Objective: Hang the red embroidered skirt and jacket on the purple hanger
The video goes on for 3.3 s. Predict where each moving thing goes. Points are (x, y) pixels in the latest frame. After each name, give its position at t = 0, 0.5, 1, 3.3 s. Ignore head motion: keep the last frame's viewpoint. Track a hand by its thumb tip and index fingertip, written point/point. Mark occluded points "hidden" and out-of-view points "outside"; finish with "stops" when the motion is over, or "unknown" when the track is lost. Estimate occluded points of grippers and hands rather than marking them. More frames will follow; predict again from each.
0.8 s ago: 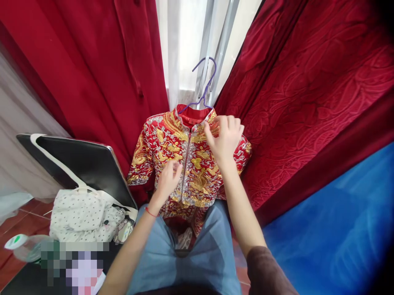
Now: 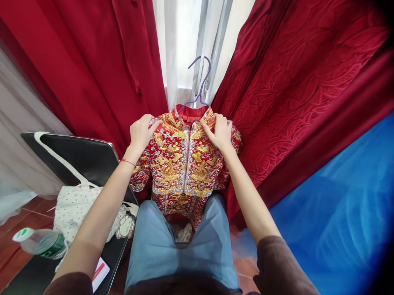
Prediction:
right hand: (203, 123)/(211, 117) (194, 131)/(212, 111) (201, 129)/(213, 115) (208, 119)/(211, 128)

